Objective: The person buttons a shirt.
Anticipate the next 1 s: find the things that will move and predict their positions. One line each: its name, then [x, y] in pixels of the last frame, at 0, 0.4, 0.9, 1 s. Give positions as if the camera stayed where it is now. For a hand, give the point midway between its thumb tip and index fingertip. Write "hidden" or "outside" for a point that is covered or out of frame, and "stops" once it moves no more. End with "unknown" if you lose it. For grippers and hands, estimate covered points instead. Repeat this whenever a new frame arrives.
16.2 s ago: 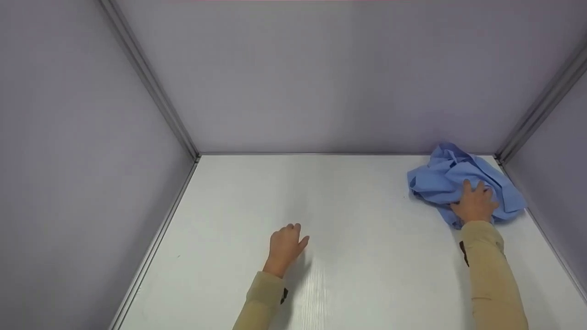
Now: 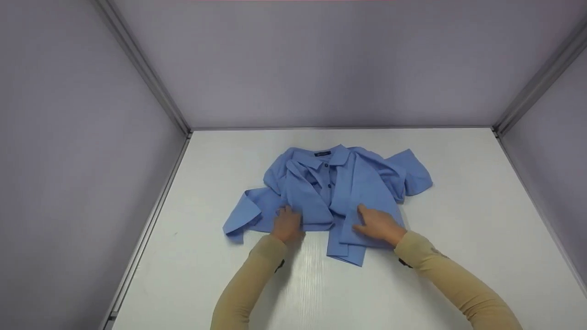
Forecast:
left hand: [298, 225] [294, 228] [288, 217] [281, 212]
right hand: [355, 219] [342, 235] [351, 234] [357, 228]

